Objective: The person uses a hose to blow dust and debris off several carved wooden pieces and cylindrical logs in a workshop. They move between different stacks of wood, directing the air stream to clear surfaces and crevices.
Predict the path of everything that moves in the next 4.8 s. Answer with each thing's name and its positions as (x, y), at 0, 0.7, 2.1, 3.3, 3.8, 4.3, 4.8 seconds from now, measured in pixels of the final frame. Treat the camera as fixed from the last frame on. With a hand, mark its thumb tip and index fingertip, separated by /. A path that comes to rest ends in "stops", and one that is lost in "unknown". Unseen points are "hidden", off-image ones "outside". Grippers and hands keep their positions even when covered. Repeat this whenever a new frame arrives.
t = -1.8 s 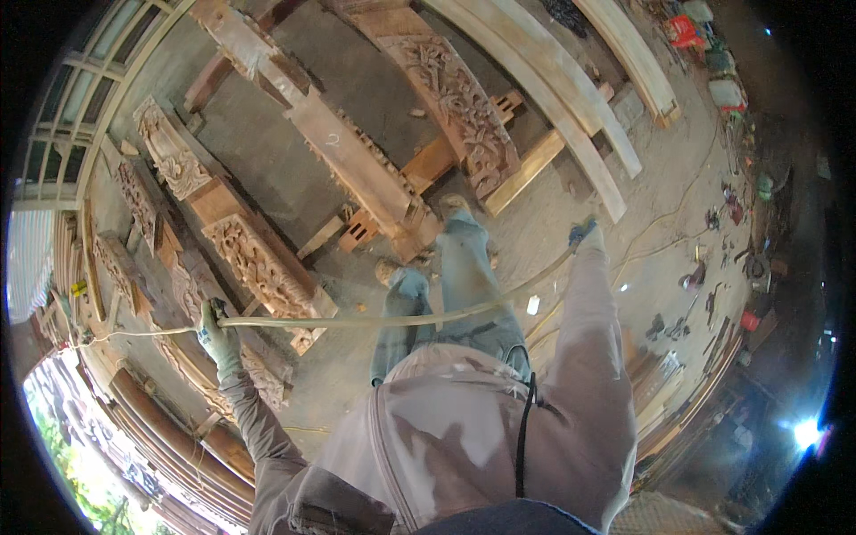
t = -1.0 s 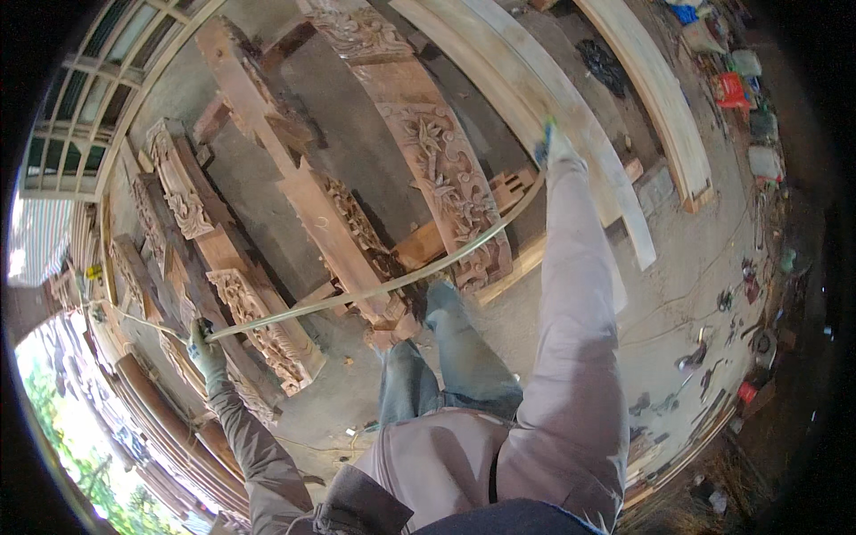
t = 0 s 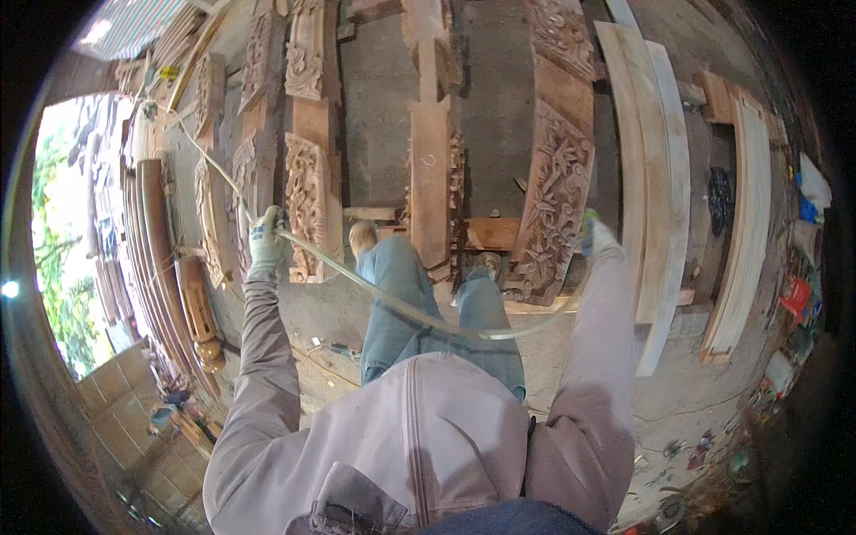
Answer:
green air blow gun: (588, 223) (447, 123) outside outside outside (311, 8) (333, 27)
long translucent air hose: (334, 265) (264, 127) outside outside outside (202, 77) (221, 120)
left hand: (279, 220)/(278, 209) (248, 97)/(248, 92) outside outside outside (235, 64)/(230, 61) (246, 102)/(241, 99)
right hand: (590, 201)/(582, 217) (443, 105)/(460, 123) outside outside outside (310, 6)/(320, 6) (332, 24)/(339, 22)

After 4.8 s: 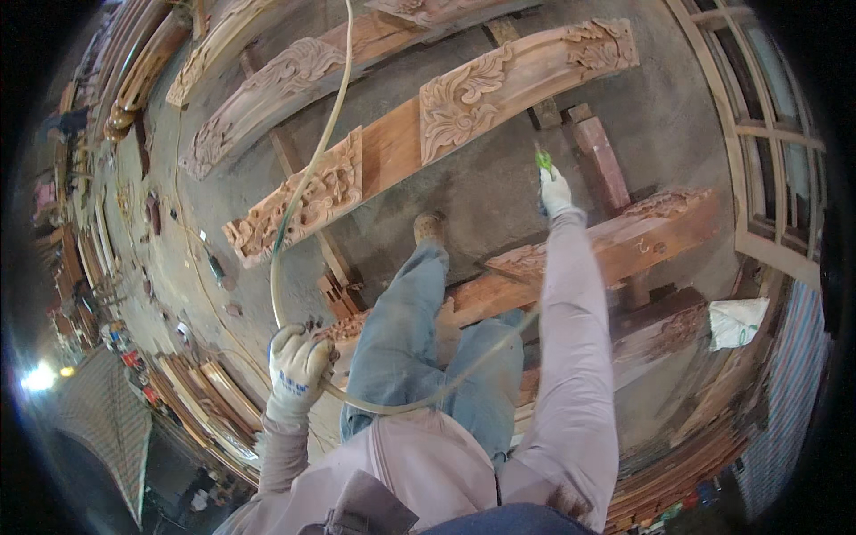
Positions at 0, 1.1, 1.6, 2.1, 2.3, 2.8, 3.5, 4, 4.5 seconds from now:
green air blow gun: (543, 160) (319, 268) (430, 171) (287, 161) (217, 184) (415, 43) (530, 9) (434, 5) (211, 164)
long translucent air hose: (278, 247) (222, 326) (246, 317) (200, 267) (182, 256) (186, 243) (230, 75) (226, 41) (147, 169)
left hand: (329, 352)/(327, 348) (282, 382)/(274, 374) (293, 369)/(285, 365) (235, 330)/(227, 324) (214, 321)/(206, 316) (212, 315)/(202, 307) (237, 166)/(232, 156) (267, 80)/(253, 66) (158, 230)/(143, 221)
right hand: (547, 166)/(554, 163) (323, 270)/(332, 267) (428, 179)/(431, 165) (291, 167)/(300, 157) (222, 186)/(229, 176) (405, 48)/(423, 45) (526, 10)/(531, 18) (437, 7)/(444, 4) (216, 161)/(219, 153)

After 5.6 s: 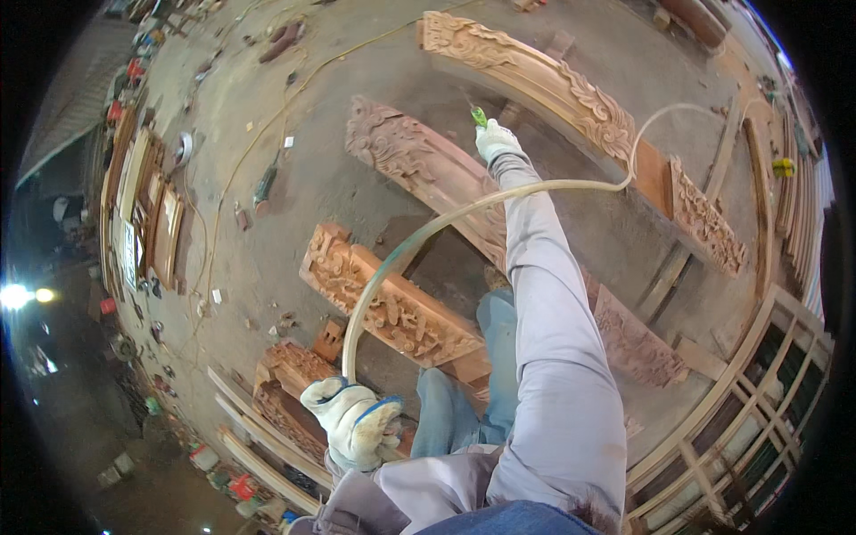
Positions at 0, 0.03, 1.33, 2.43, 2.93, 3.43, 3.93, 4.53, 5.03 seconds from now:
green air blow gun: (479, 116) (486, 116) (730, 307) (678, 310) (597, 104) (563, 90) (424, 225) (282, 434) (372, 514)
long translucent air hose: (399, 251) (410, 243) (601, 153) (579, 201) (522, 265) (504, 280) (502, 351) (398, 417) (302, 400)
left hand: (398, 425)/(392, 411) (411, 415)/(407, 397) (552, 264)/(554, 258) (538, 322)/(532, 311) (494, 374)/(498, 364) (491, 390)/(491, 378) (503, 401)/(507, 388) (421, 433)/(416, 423) (419, 439)/(410, 431)
right hand: (478, 129)/(487, 133) (487, 127)/(496, 131) (722, 302)/(720, 309) (674, 314)/(673, 316) (600, 102)/(600, 109) (554, 90)/(561, 97) (430, 226)/(429, 220) (283, 436)/(284, 426) (364, 515)/(365, 504)

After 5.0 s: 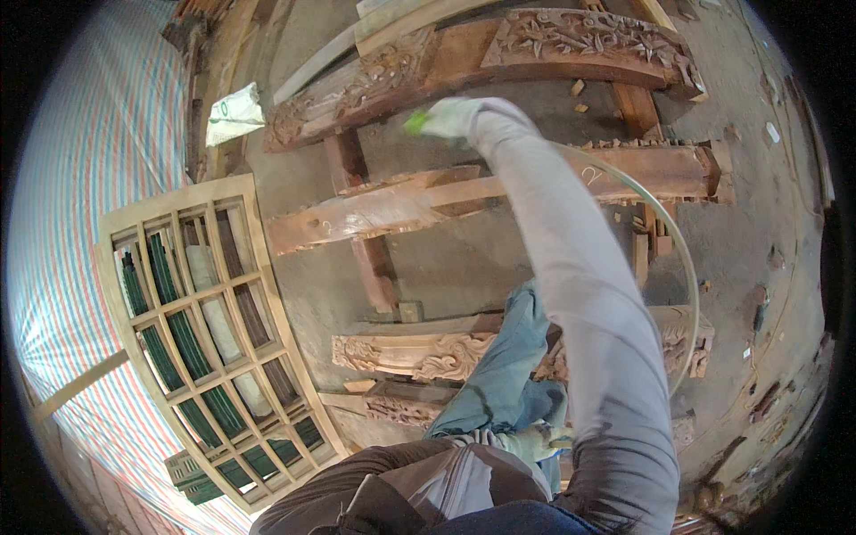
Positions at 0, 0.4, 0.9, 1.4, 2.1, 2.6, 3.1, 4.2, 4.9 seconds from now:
green air blow gun: (416, 123) (689, 150) (350, 243) (692, 350) (504, 503) outside (447, 515) (555, 523) (696, 472)
long translucent air hose: (682, 247) (599, 482) (611, 255) (537, 531) (559, 505) outside outside outside outside
left hand: (544, 456)/(556, 453) (557, 452)/(573, 445) (562, 445)/(574, 428) (536, 474)/(544, 470) (532, 503)/(542, 493) outside outside unknown
right hand: (425, 114)/(441, 110) (671, 136)/(678, 137) (356, 240)/(373, 233) (677, 356)/(676, 352) (507, 506)/(498, 503) outside (452, 515)/(446, 510) (551, 526)/(560, 520) (694, 473)/(698, 471)

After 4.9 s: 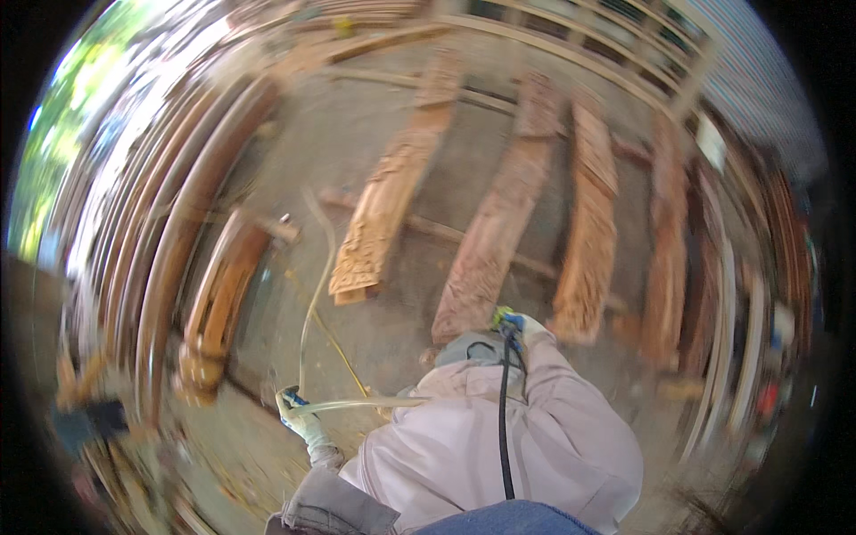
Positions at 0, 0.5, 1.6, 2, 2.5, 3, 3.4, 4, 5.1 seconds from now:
green air blow gun: (503, 318) (532, 444) (562, 489) (630, 429) (696, 417) (740, 360) (726, 373) (709, 360) (666, 316)
long translucent air hose: (310, 314) (289, 364) (518, 383) (607, 315) (677, 331) (702, 343) (701, 353) (666, 369) (514, 406)
left hand: (284, 393)/(293, 391) (253, 303)/(250, 290) (558, 332)/(561, 326) (659, 238)/(649, 218) (710, 249)/(710, 239) (717, 302)/(717, 300) (710, 311)/(711, 306) (671, 330)/(675, 316) (520, 442)/(519, 436)
right hand: (511, 312)/(506, 320) (531, 440)/(520, 443) (560, 485)/(554, 489) (631, 428)/(625, 432) (698, 417)/(693, 418) (739, 360)/(736, 362) (726, 370)/(726, 370) (712, 358)/(705, 366) (666, 311)/(663, 320)

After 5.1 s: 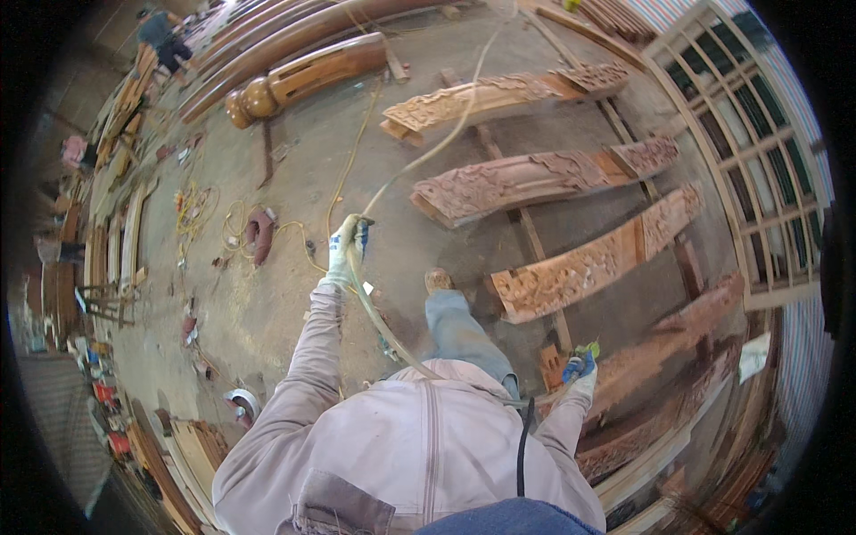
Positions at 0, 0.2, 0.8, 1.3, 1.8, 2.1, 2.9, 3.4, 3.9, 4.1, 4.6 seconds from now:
green air blow gun: (587, 352) (576, 306) (479, 129) (434, 94) (452, 62) (427, 39) outside outside outside outside (551, 8)
long translucent air hose: (388, 186) (359, 165) (290, 101) (280, 49) outside outside outside outside outside outside outside
left hand: (363, 223)/(368, 219) (339, 192)/(343, 185) (257, 126)/(263, 127) (251, 60)/(258, 64) outside outside outside outside outside outside outside
right hand: (591, 347)/(582, 351) (585, 304)/(573, 301) (485, 127)/(478, 136) (431, 92)/(433, 96) (456, 60)/(449, 66) (428, 46)/(422, 47) outside outside outside outside (555, 8)/(546, 6)

